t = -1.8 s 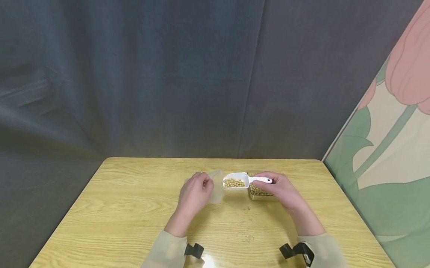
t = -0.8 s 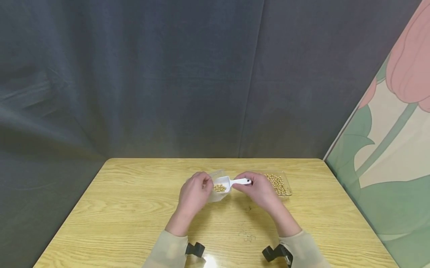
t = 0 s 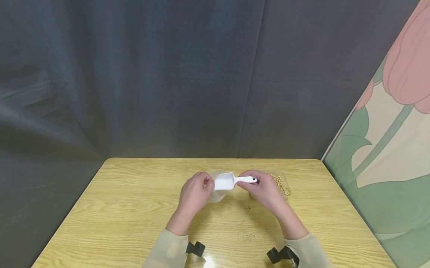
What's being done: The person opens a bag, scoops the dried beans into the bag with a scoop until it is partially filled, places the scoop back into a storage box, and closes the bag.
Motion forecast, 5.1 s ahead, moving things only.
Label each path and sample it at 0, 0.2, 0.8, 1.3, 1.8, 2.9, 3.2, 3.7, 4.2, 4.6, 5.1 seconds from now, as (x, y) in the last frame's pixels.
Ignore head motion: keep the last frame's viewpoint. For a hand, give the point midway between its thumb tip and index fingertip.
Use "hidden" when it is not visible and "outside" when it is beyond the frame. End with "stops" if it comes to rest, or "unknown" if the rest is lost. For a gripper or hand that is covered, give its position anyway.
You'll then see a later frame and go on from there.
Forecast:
white plastic scoop: (228, 181) (232, 180) (261, 177) (278, 177) (285, 179) (287, 179) (284, 180) (279, 182) stops
right hand: (243, 182) (248, 180) (278, 178) (294, 178) (300, 180) (300, 179) (297, 179) (292, 182) (287, 183) stops

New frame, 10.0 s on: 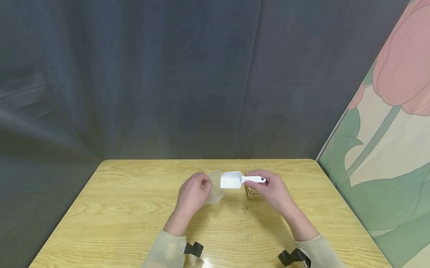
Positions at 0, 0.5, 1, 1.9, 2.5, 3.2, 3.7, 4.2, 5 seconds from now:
white plastic scoop: (235, 179) (262, 176) (275, 177) (277, 181) (271, 184) (268, 185) (269, 184) (270, 183) (273, 180)
right hand: (251, 181) (278, 176) (289, 177) (290, 181) (283, 184) (280, 187) (281, 186) (283, 186) (289, 184)

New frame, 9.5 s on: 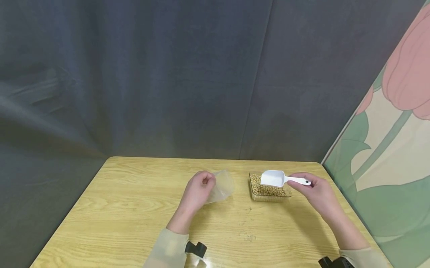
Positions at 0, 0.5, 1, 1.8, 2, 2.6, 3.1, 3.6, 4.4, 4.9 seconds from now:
white plastic scoop: (277, 178) (286, 182) (286, 183) (287, 180) (285, 180) (280, 181) (275, 183) stops
right hand: (293, 180) (302, 183) (300, 184) (299, 182) (298, 180) (293, 182) (287, 184) (287, 185) (290, 186) (294, 185)

